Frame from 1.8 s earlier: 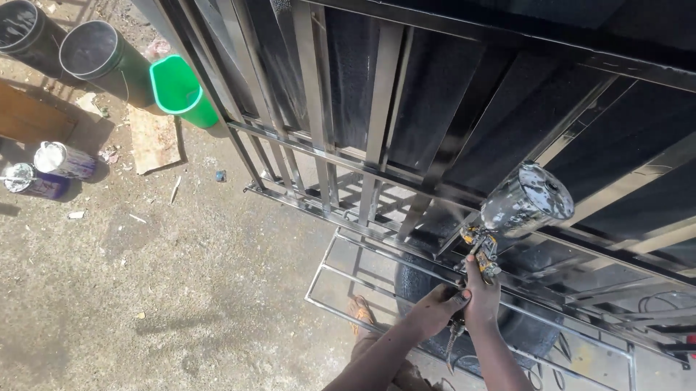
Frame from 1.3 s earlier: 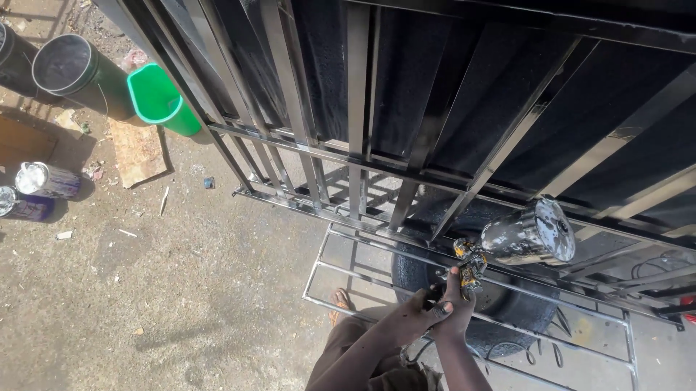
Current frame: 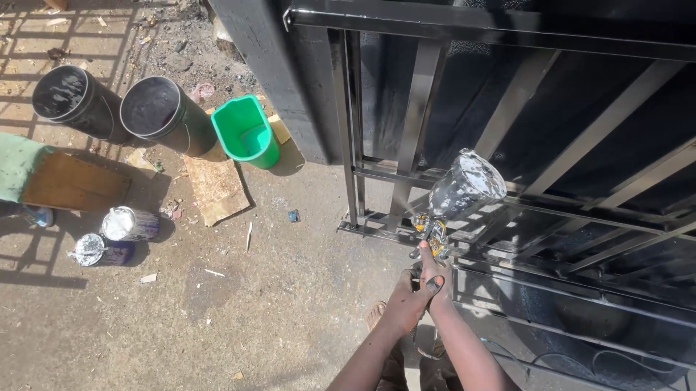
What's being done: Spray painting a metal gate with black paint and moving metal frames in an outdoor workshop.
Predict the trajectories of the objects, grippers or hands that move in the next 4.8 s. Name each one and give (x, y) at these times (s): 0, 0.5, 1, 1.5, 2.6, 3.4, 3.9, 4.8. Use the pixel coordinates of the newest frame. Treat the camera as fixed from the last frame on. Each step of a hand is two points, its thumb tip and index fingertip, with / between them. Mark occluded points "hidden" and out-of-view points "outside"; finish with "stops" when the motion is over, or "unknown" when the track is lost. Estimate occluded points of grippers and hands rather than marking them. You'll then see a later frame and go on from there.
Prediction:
paint spray gun with cup and air hose: (446, 209) (610, 253) outside (615, 210) (421, 177) (523, 257) (547, 340) (568, 384)
left hand: (440, 278)/(404, 272) (584, 318)/(571, 302) outside (626, 285)/(594, 284) (427, 248)/(421, 253) (494, 321)/(473, 308) outside outside
right hand: (425, 246)/(451, 262) (550, 276)/(544, 284) (678, 277)/(673, 286) (572, 241)/(570, 256) (404, 218)/(429, 228) (503, 310)/(492, 306) (511, 386)/(504, 374) outside

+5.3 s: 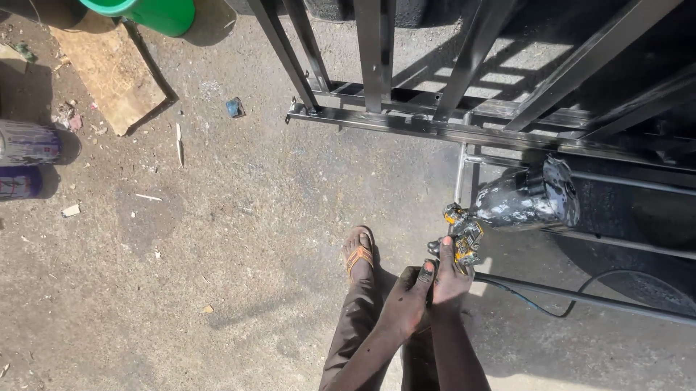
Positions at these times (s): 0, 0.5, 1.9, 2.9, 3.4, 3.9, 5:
paint spray gun with cup and air hose: (486, 215) (366, 172) (451, 202) outside outside (617, 202) outside
left hand: (431, 262)/(437, 276) (334, 225)/(341, 219) (401, 253)/(401, 252) outside/(678, 314) (679, 298)/(652, 303) (603, 275)/(585, 283) outside
right hand: (447, 241)/(451, 238) (347, 209)/(360, 219) (415, 234)/(408, 257) outside/(678, 298) (674, 267)/(661, 300) (579, 245)/(586, 272) outside

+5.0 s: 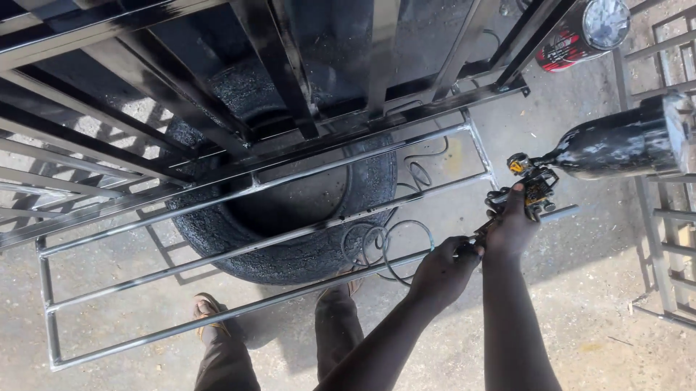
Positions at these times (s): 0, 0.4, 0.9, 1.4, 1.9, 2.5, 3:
paint spray gun with cup and air hose: (565, 163) (580, 128) (574, 108) (482, 120) (473, 122) (323, 160) (190, 209)
left hand: (477, 244)/(465, 243) (507, 229)/(489, 226) (496, 222)/(487, 223) (452, 220)/(457, 236) (439, 219)/(451, 228) (314, 257)/(325, 263) (208, 300)/(223, 307)
right hand: (517, 184)/(509, 192) (540, 160)/(531, 173) (543, 144)/(536, 153) (469, 166)/(468, 190) (452, 165)/(450, 186) (323, 202)/(336, 225) (202, 257)/(234, 280)

